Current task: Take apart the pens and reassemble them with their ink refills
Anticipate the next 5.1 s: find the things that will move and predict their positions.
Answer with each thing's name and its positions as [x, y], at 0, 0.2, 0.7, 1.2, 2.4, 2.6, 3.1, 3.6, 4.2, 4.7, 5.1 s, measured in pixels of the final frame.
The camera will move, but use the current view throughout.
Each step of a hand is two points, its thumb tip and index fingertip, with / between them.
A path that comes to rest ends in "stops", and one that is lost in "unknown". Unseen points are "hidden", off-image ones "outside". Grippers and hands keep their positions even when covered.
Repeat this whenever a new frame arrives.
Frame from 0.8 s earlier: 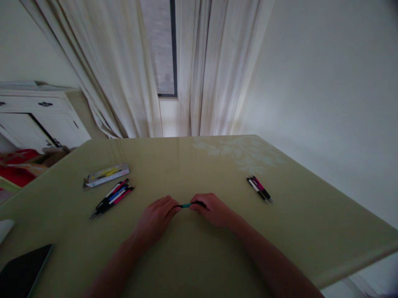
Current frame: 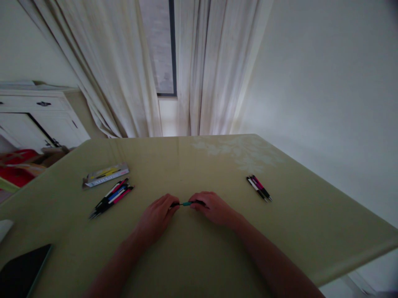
teal pen barrel: [190, 203] [192, 200] [214, 186] [220, 187] stops
black grip section of teal pen: [175, 204] [173, 203] [169, 199] hidden [173, 207] [172, 208] [170, 208] [176, 205] hidden hidden hidden
thin ink refill: [181, 204] [180, 201] [174, 197] [179, 201] [188, 202] [190, 199] [198, 190] [200, 194] [200, 196] [200, 196] [191, 196]
left hand: [177, 205]/[179, 206] [173, 203]/[179, 202] [170, 200]/[173, 200] [174, 203]/[179, 203] [181, 207]/[181, 206] [180, 205]/[180, 208] [176, 206]/[178, 207] [183, 210]/[190, 208] [184, 211]/[192, 209] [184, 211]/[190, 208] [181, 212]/[193, 204]
right hand: [191, 205]/[188, 204] [194, 201]/[191, 200] [214, 189]/[211, 186] [209, 188]/[211, 190] [197, 200]/[197, 201] [201, 195]/[201, 197] [204, 190]/[205, 190] [200, 194]/[199, 196] [199, 195]/[198, 197] [198, 197]/[196, 199] [194, 201]/[191, 203]

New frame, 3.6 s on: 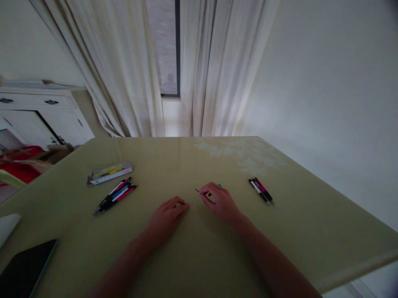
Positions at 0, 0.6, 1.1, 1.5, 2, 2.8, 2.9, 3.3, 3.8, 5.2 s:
black grip section of teal pen: [178, 205] hidden hidden hidden [167, 196] [204, 193] [211, 191] [213, 203] [213, 199] [210, 196]
thin ink refill: [203, 195] [203, 196] [202, 196] [193, 197] [187, 203] [190, 204] stops
left hand: [185, 210]/[191, 208] [186, 211]/[193, 209] [186, 211]/[192, 209] [183, 212]/[195, 205] [173, 200]/[181, 192] [187, 209]/[191, 201] [187, 212]/[193, 204] [189, 216]/[195, 213] [187, 215]/[193, 210] [185, 210]/[180, 221]
right hand: [202, 195]/[201, 196] [202, 196]/[200, 197] [200, 198]/[198, 200] [196, 202]/[193, 204] [191, 214]/[188, 216] [208, 190]/[207, 192] [213, 186]/[211, 189] [203, 189]/[210, 196] [209, 193]/[216, 196] [221, 175]/[225, 183]

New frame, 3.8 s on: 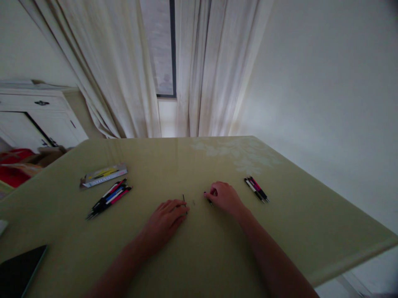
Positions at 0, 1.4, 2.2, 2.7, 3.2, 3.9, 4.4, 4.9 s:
black grip section of teal pen: [208, 199] [205, 195] [205, 195] [205, 195] [205, 195] [202, 201] [200, 204] [195, 215]
thin ink refill: [185, 203] [185, 203] [177, 201] [172, 199] [171, 198] [180, 199] [197, 184] [191, 186]
small metal pen spring: [193, 203] [193, 203] [187, 205] [183, 206] [184, 206] hidden hidden hidden
left hand: [183, 216]/[189, 210] [181, 211]/[176, 222] [180, 209]/[181, 213] [168, 193]/[167, 189] [166, 192]/[163, 191] [178, 200]/[177, 191] [186, 217]/[195, 205] [190, 214]/[196, 212]
right hand: [206, 193]/[212, 196] [217, 175]/[221, 183] [195, 200]/[195, 202] [184, 208]/[182, 208] [184, 207]/[183, 207] [185, 205]/[185, 206] [197, 192]/[197, 193] [190, 195]/[193, 197]

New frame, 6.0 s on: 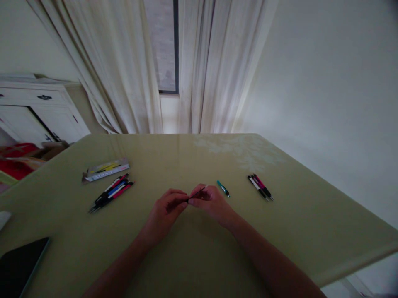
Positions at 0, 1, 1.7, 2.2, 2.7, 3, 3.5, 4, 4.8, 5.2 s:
teal pen barrel: [223, 188] [219, 185] [201, 193] [197, 199] [197, 200] [196, 201] [192, 201] [196, 198] [196, 197] [199, 197]
black grip section of teal pen: [184, 201] [176, 199] [175, 204] [178, 204] [179, 204] [178, 206] [176, 203] [182, 198] [184, 196] [188, 198]
thin ink refill: [198, 193] [184, 190] [186, 198] hidden hidden hidden hidden hidden hidden hidden
left hand: [186, 203]/[189, 199] [181, 197]/[182, 193] [183, 201]/[187, 200] [186, 204]/[186, 201] [187, 206]/[187, 204] [187, 205]/[187, 204] [184, 201]/[184, 199] [180, 199]/[181, 194] [179, 196]/[179, 194] [181, 200]/[183, 196]
right hand: [188, 201]/[191, 199] [221, 187]/[221, 187] [197, 195]/[198, 193] [191, 203]/[192, 201] [190, 204]/[190, 202] [190, 205]/[189, 204] [191, 200]/[190, 204] [192, 195]/[193, 205] [193, 194]/[195, 204] [197, 189]/[197, 197]

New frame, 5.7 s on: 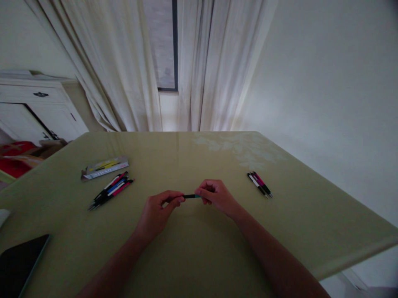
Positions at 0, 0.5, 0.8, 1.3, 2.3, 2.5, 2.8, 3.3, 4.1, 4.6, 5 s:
teal pen barrel: [199, 195] [199, 186] [200, 185] [199, 184] [200, 185] [197, 186] [197, 187] [249, 168] [264, 176] stops
black grip section of teal pen: [189, 196] [185, 190] [186, 190] [186, 188] [186, 190] [184, 191] [183, 191] [238, 174] [274, 186] stops
red pen barrel: [124, 187] [124, 187] [124, 187] [124, 187] [124, 187] [124, 187] [124, 187] [124, 187] [185, 195] [192, 197] [191, 198]
black grip section of red pen: [108, 199] [108, 199] [108, 199] [108, 199] [108, 199] [108, 199] [108, 199] hidden hidden [182, 199] [180, 200]
left hand: [182, 197]/[183, 196] [180, 194]/[179, 191] [178, 191]/[180, 195] [181, 194]/[180, 193] [180, 195]/[180, 191] [181, 196]/[181, 191] [179, 195]/[178, 191] [154, 185]/[154, 184] [178, 196]/[182, 195] [181, 201]/[184, 199] [178, 197]/[179, 202]
right hand: [195, 190]/[199, 195] [202, 178]/[199, 184] [202, 178]/[201, 182] [202, 177]/[198, 179] [203, 179]/[199, 174] [202, 179]/[197, 177] [195, 186]/[194, 178] [253, 156]/[245, 164] [232, 165]/[230, 169] [195, 194]/[196, 204] [190, 198]/[190, 200]

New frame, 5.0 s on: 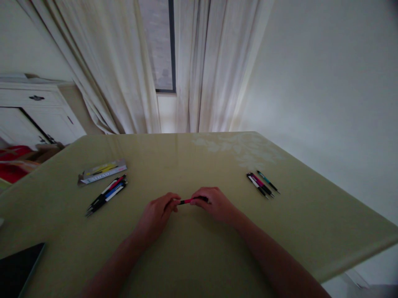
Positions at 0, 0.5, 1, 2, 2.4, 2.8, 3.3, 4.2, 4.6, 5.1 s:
red pen barrel: [191, 201] [192, 200] [192, 199] [191, 199] [195, 197] [210, 187] [217, 184] stops
black grip section of red pen: [179, 203] [177, 201] [177, 203] [178, 205] [174, 200] [163, 194] [165, 197] [171, 203] [170, 204] [179, 212]
thin ink refill: hidden hidden hidden hidden [181, 198] [170, 191] [187, 201] [200, 187] [200, 189] [198, 186]
left hand: [178, 200]/[179, 205] [179, 201]/[178, 204] [179, 203]/[179, 206] [178, 203]/[179, 207] [176, 201]/[181, 200] [166, 195]/[169, 194] [181, 205]/[188, 202] [175, 200]/[178, 198] [177, 201]/[178, 203] [184, 209]/[189, 209]
right hand: [190, 201]/[190, 203] [189, 200]/[189, 202] [190, 200]/[189, 201] [190, 200]/[189, 200] [192, 198]/[192, 197] [206, 188]/[206, 188] [191, 199]/[192, 198] [205, 189]/[203, 190] [202, 194]/[199, 190] [186, 200]/[187, 208]

